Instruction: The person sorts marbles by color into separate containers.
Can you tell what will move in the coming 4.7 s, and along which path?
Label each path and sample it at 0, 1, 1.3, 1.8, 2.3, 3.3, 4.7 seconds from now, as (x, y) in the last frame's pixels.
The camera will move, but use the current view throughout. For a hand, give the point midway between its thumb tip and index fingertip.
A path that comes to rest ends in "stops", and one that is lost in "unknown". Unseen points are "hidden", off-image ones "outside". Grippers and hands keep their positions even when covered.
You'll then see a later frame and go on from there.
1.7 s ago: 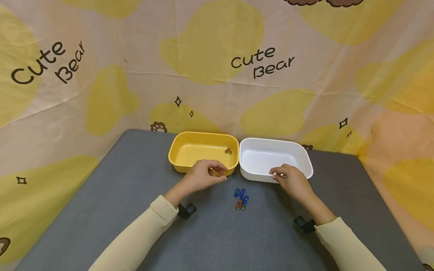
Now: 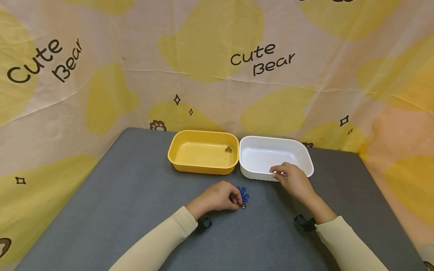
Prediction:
amber glass marble: (239, 206) (231, 178) (223, 164) (215, 152) (210, 150) (209, 154) hidden
left hand: (236, 208) (229, 179) (222, 166) (213, 155) (209, 152) (206, 156) (210, 151)

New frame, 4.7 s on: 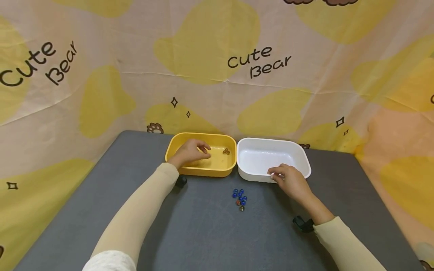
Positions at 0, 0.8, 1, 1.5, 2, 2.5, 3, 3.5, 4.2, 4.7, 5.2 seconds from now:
left hand: (208, 154) (204, 153) (204, 153) (202, 155) (204, 158) (213, 167) (225, 180) (232, 192) (237, 204) stops

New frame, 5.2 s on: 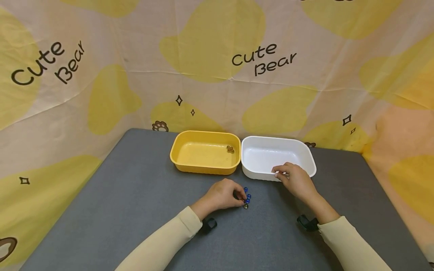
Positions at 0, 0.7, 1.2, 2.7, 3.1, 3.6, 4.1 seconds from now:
reddish amber glass marble: (243, 201) (244, 201) (244, 189) (225, 150) (220, 146) (217, 148) (215, 151)
left hand: (242, 203) (242, 202) (241, 190) (222, 149) (217, 148) (214, 149) (212, 152)

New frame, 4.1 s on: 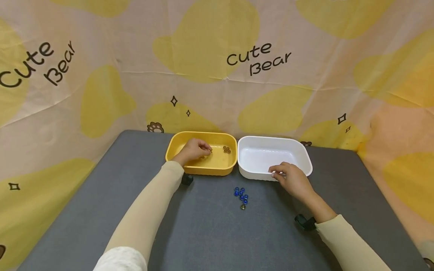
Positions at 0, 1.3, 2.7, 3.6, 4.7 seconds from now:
reddish amber glass marble: (211, 152) (219, 149) stops
left hand: (208, 153) (208, 151) (218, 161) (237, 194) (242, 209)

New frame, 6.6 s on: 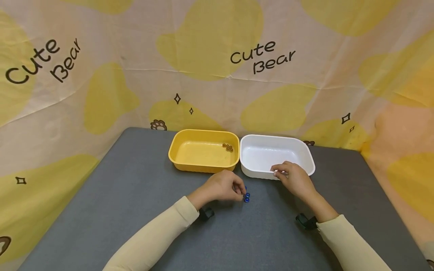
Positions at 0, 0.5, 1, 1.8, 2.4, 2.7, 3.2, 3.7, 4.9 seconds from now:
brownish amber glass marble: (243, 197) (241, 178) (237, 163) (222, 147) (216, 146) (215, 147) (214, 148) (214, 152) hidden
left hand: (240, 198) (238, 180) (234, 163) (220, 146) (214, 147) (213, 146) (212, 148) (212, 152) (216, 152)

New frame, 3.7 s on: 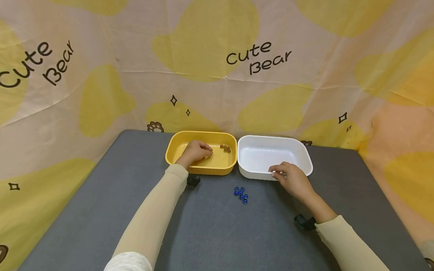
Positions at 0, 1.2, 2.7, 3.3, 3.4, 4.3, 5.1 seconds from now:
blue glass marble: (245, 196) (245, 196) (245, 196) (245, 197) (245, 197) (246, 196) (257, 179)
left hand: (210, 153) (214, 154) (209, 168) stops
right hand: (268, 174) (269, 174) (249, 194) (244, 198) (243, 198) (245, 197) (255, 179)

